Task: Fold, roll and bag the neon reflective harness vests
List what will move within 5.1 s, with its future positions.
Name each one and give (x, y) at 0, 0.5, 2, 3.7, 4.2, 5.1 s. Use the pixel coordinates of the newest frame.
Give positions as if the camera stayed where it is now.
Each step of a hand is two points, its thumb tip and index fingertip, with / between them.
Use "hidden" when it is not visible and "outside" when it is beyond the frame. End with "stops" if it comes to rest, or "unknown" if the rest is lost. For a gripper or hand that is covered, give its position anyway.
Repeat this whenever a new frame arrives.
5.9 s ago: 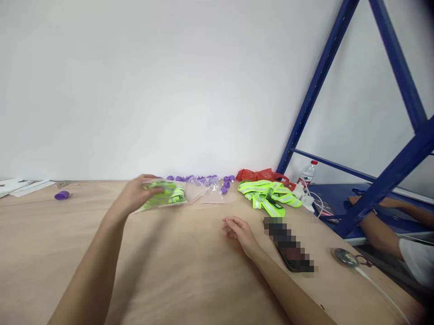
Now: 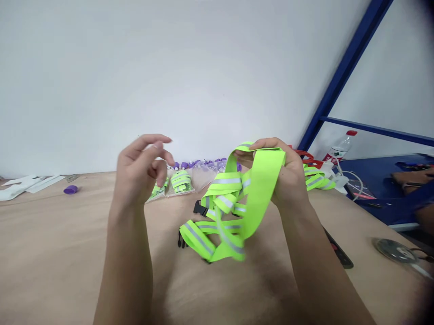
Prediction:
neon reflective harness vest: (231, 203) (234, 212) (212, 206) (207, 195) (222, 205) (246, 203)
left hand: (163, 142)/(170, 143) (220, 188)/(220, 185) (127, 143)/(139, 135) unknown
right hand: (253, 153)/(252, 150) (280, 145)/(273, 146) (236, 168)/(237, 168) (255, 163)/(250, 151) (277, 143)/(264, 151) (279, 131)/(249, 142)

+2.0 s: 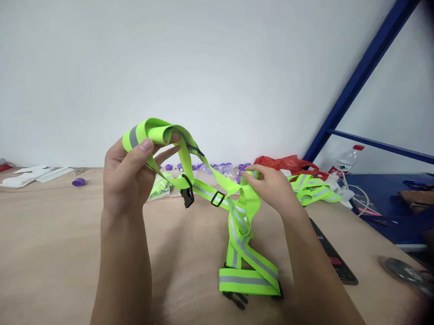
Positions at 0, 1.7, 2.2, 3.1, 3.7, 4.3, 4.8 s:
neon reflective harness vest: (220, 208) (215, 197) (231, 207) (254, 208) (243, 206) (215, 195) (222, 210)
right hand: (243, 173)/(244, 173) (264, 169)/(260, 157) (287, 151)/(273, 158) (291, 140)/(259, 148) (293, 148)/(276, 149) (252, 176)/(250, 163) (267, 152)/(254, 146)

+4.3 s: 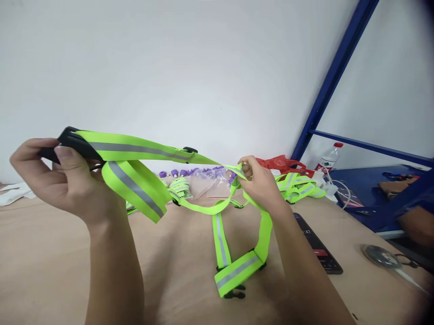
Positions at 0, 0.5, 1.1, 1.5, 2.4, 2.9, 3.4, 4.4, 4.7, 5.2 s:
neon reflective harness vest: (203, 199) (208, 212) (227, 227) (227, 227) (204, 228) (204, 231) (215, 220) (225, 223) (223, 223) (213, 219)
left hand: (78, 153)/(57, 149) (94, 172)/(96, 172) (207, 188)/(209, 165) (199, 176)/(202, 168) (167, 155)/(169, 150) (192, 159)/(197, 161) (213, 186)/(208, 149) (211, 169)/(217, 199) (215, 166)/(217, 176) (201, 158)/(198, 161)
right hand: (240, 178)/(237, 167) (248, 156)/(238, 151) (242, 157)/(225, 150) (250, 154)/(220, 156) (242, 156)/(234, 157) (206, 190)/(199, 180) (231, 169)/(224, 161) (237, 170)/(223, 157) (247, 156)/(222, 153) (221, 173)/(214, 171)

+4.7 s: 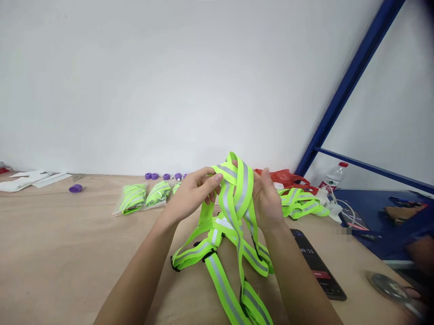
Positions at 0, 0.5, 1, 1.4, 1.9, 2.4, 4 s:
neon reflective harness vest: (227, 230) (219, 225) (213, 225) (204, 222) (206, 219) (207, 218) (207, 214)
left hand: (224, 174)/(224, 183) (212, 164)/(208, 167) (201, 160)/(194, 165) (179, 150)/(173, 156) (178, 149)/(180, 147) (192, 158)/(195, 141) (185, 151)/(183, 142)
right hand: (255, 166)/(231, 162) (229, 181)/(222, 178) (242, 174)/(242, 187) (236, 196)/(230, 184) (251, 173)/(241, 177) (243, 195)/(233, 184) (230, 189)/(232, 178)

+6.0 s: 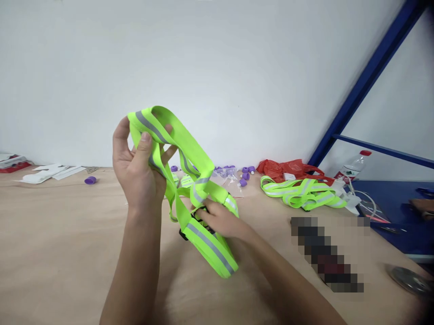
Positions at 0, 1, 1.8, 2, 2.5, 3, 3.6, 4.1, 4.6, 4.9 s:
neon reflective harness vest: (191, 190) (224, 196) (231, 210) (232, 212) (236, 215) (245, 218) (252, 221) (239, 219) (237, 222) (234, 217)
left hand: (154, 136)/(125, 107) (184, 149)/(185, 133) (208, 192)/(213, 176) (205, 191)/(210, 191) (207, 195)/(210, 186) (221, 199)/(223, 191) (222, 197)/(231, 194) (210, 190)/(204, 195) (216, 172)/(204, 182) (216, 166)/(222, 159)
right hand: (198, 209)/(193, 211) (276, 169)/(285, 156) (303, 164)/(301, 160) (305, 164)/(304, 160) (315, 164)/(314, 161) (323, 162)/(322, 160) (335, 161)/(332, 160) (281, 159)/(277, 160) (255, 177)/(257, 179) (231, 182)/(233, 180)

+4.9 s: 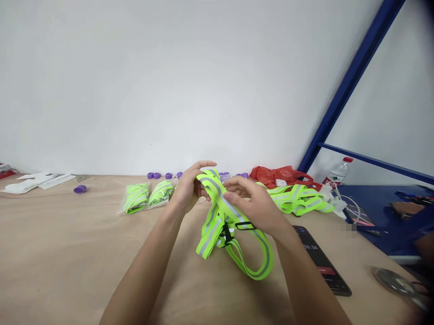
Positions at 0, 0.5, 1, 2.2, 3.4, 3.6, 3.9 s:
neon reflective harness vest: (225, 224) (230, 222) (229, 220) (200, 198) (190, 206) (194, 208) (203, 217)
left hand: (208, 174)/(214, 167) (222, 177)/(223, 172) (224, 180)/(219, 160) (189, 155)/(183, 146) (160, 152)/(155, 144) (176, 159)/(174, 145) (194, 173)/(200, 150)
right hand: (222, 190)/(224, 187) (243, 174)/(253, 186) (258, 170)/(262, 160) (210, 235)/(199, 203) (234, 198)/(235, 205) (228, 208)/(232, 222) (216, 235)/(223, 245)

